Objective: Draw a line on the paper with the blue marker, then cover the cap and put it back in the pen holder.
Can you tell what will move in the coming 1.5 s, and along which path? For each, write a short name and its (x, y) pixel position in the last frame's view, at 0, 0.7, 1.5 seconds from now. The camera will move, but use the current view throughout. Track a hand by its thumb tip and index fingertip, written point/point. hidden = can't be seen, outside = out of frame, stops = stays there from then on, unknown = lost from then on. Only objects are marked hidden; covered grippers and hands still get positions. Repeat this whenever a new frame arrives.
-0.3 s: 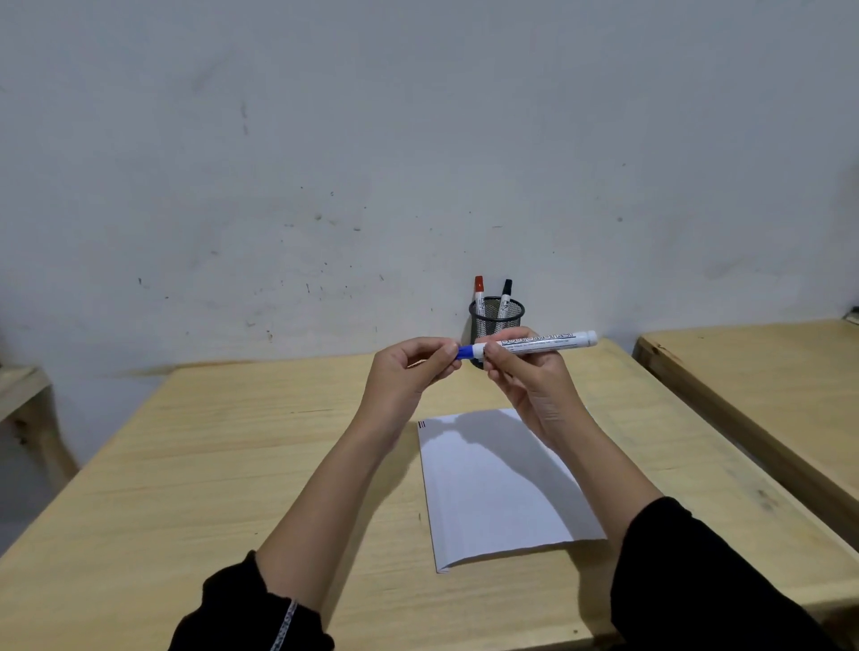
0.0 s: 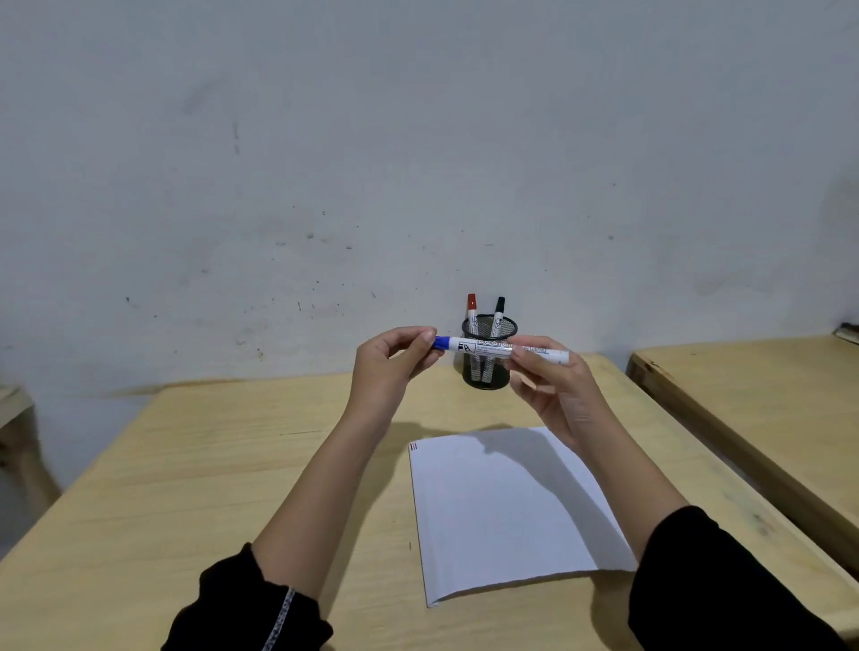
blue-capped white marker: (497, 349) (517, 297) (510, 320)
left hand: (431, 335)/(437, 332) (478, 295)/(479, 300) (505, 359)/(482, 331)
right hand: (511, 352)/(508, 341) (507, 319)/(512, 308) (500, 316)/(508, 312)

